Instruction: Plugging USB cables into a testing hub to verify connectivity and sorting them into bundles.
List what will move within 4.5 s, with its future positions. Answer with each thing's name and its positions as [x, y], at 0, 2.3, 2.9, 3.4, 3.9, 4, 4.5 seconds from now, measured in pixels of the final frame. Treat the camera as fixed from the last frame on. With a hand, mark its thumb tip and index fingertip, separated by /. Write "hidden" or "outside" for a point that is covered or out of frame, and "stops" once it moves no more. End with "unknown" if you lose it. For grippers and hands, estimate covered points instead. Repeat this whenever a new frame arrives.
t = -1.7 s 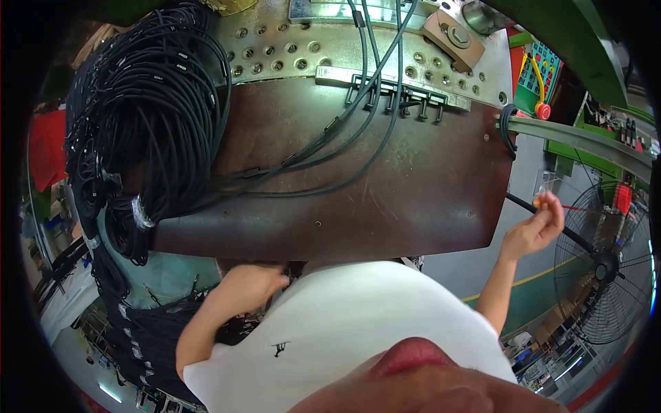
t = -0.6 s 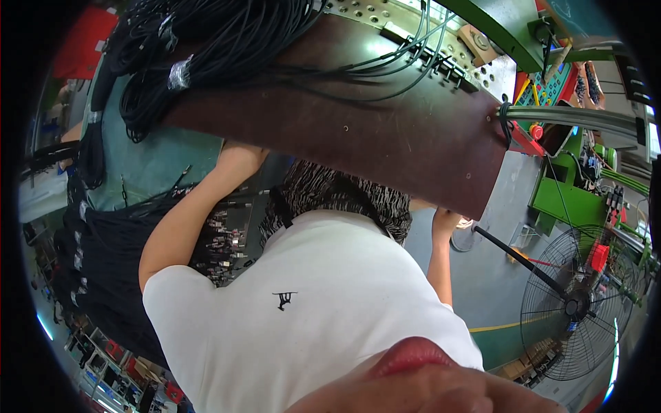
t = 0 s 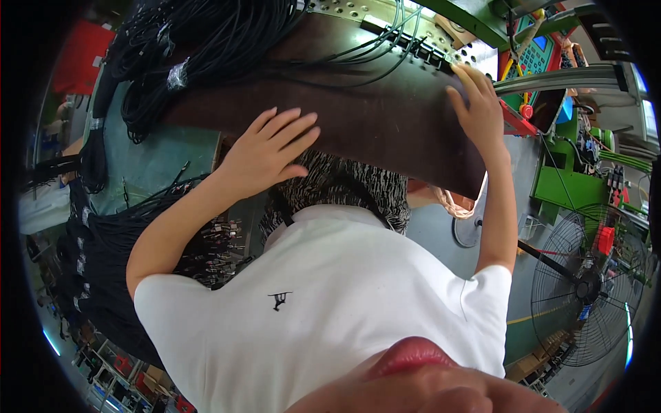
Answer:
large tied bundle of black USB cables: hidden hidden [305, 108] [272, 101] [257, 101] [254, 98] [247, 117]
right hand: [450, 88]/[459, 66] [619, 168]/[615, 63] [436, 82]/[454, 49] unknown

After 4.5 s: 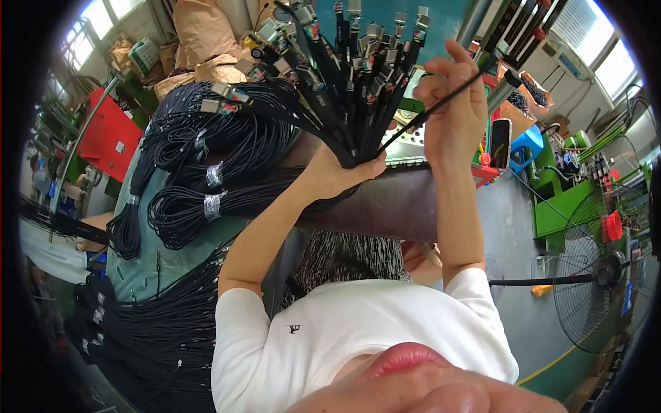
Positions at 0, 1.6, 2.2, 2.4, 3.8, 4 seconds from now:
large tied bundle of black USB cables: [279, 194] [286, 182] [320, 204] [325, 201] [312, 215] [312, 215]
metal connector fixture bar: [405, 162] [405, 162] [405, 162] [405, 162] [384, 161] [389, 157]
left hand: [385, 166]/[389, 128] [359, 147]/[382, 153] [391, 215]/[399, 202] [393, 215]/[404, 195] [365, 183]/[367, 174] [368, 173]/[369, 167]
right hand: [468, 69]/[441, 48] [442, 107]/[442, 69] [388, 279]/[394, 261] [401, 242]/[415, 207] [405, 168]/[401, 157] [404, 161]/[403, 154]

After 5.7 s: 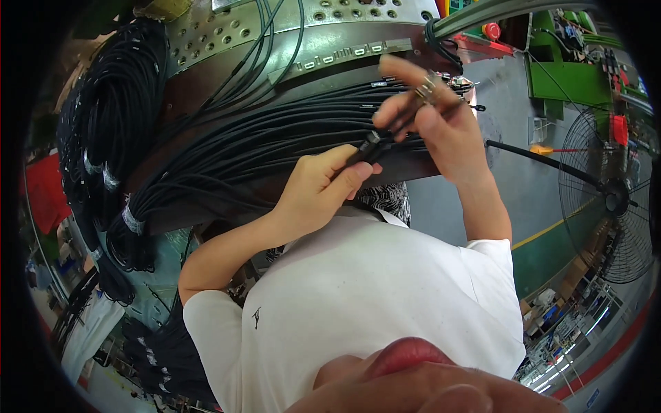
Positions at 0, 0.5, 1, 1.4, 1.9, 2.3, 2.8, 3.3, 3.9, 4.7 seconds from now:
metal connector fixture bar: [341, 57] [341, 57] [341, 57] [304, 88] [297, 90] [297, 92] [308, 85] [317, 83] stops
small bunch of black USB cables: [367, 150] [364, 119] [323, 123] [298, 119] [290, 127] [306, 133] [301, 128] [301, 138] [322, 127] [327, 121]
left hand: [368, 168]/[371, 172] [345, 119]/[355, 107] [330, 123]/[356, 131] [291, 121]/[319, 122] [256, 142]/[298, 135] [281, 152]/[314, 174] [245, 143]/[280, 186] [289, 171]/[307, 173] [290, 148]/[313, 179] [315, 139]/[336, 168]
right hand: [412, 107]/[385, 81] [503, 146]/[494, 120] [397, 78]/[402, 59] [338, 90]/[325, 71] [306, 98]/[305, 88] [308, 79]/[296, 75] [324, 89]/[319, 81] [358, 37]/[337, 28] [358, 86]/[350, 81] [352, 88]/[353, 87]

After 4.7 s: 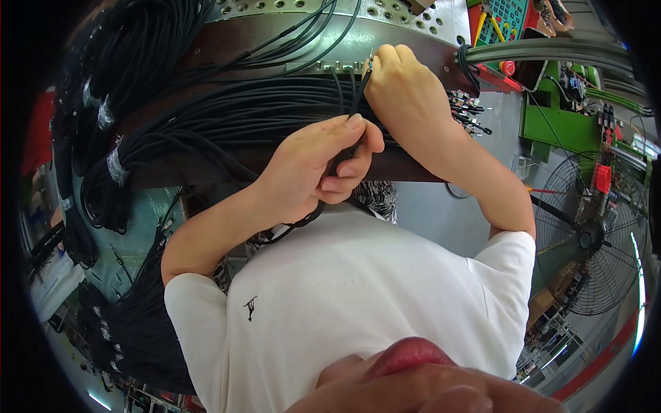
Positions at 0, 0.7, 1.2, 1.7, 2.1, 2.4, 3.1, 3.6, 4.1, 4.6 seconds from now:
metal connector fixture bar: [356, 68] [361, 72] [357, 69] [356, 70] [356, 70] [356, 70] [356, 70] [356, 70] [345, 78] outside
metal connector fixture bar: hidden hidden hidden hidden hidden hidden outside [307, 4] [321, 28] [321, 28]
small bunch of black USB cables: [284, 47] [284, 47] [284, 47] [312, 37] [343, 21] [323, 12] [339, 21] [117, 163] [101, 60] hidden
small bunch of black USB cables: [353, 108] [358, 134] [348, 126] [355, 126] [355, 126] [355, 126] [355, 126] [355, 126] [355, 126] [343, 50]
left hand: [358, 115]/[369, 148] [352, 185]/[363, 180] [74, 61]/[100, 28] outside outside outside outside [50, 169]/[59, 205] [101, 21]/[94, 23] [353, 15]/[381, 56]
right hand: [385, 84]/[387, 83] [434, 103]/[442, 103] [410, 80]/[404, 73] outside outside outside outside outside/[374, 12] [370, 78]/[370, 55] outside

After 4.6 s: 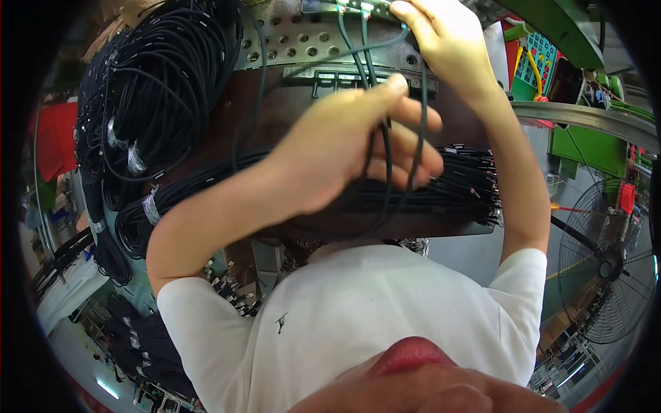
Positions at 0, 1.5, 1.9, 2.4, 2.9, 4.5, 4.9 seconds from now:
metal connector fixture bar: [362, 7] [369, 9] [367, 8] outside outside hidden hidden
small bunch of black USB cables: [384, 124] [339, 90] [342, 82] [336, 81] [338, 80] [317, 78] [317, 78]
left hand: [396, 87]/[421, 123] outside outside outside outside [254, 224]/[253, 208] [254, 215]/[253, 198]
right hand: [404, 18]/[398, 7] outside [411, 4]/outside [414, 1]/outside outside [443, 216]/[448, 204] [445, 207]/[444, 200]

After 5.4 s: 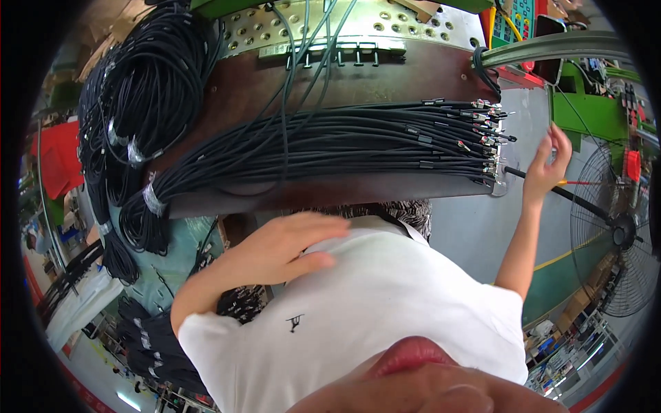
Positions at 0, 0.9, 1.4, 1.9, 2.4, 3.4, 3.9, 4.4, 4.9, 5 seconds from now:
metal connector fixture bar: [333, 47] [379, 52] [372, 54] [372, 54] [372, 54] [372, 54] [367, 63] [355, 95] [345, 97] [345, 97]
small bunch of black USB cables: hidden hidden [273, 115] [413, 116] [478, 117] [362, 144] [352, 124] [311, 127] [343, 129] [348, 131]
left hand: [334, 262]/[347, 228] [318, 70]/[305, 49] [268, 123]/[267, 108] [405, 140]/[381, 144] [478, 132]/[461, 135] [371, 158]/[380, 158] [348, 133]/[370, 133] [314, 136]/[341, 134] [346, 136]/[373, 151] [345, 138]/[371, 153]
right hand: [533, 134]/[539, 121] [388, 28]/[401, 35] [476, 190]/[487, 175] [438, 181]/[436, 164] [444, 180]/[444, 163] [393, 95]/[368, 105] [394, 76]/[386, 54] [372, 88]/[372, 79] [356, 86]/[353, 81] [351, 85]/[346, 90]

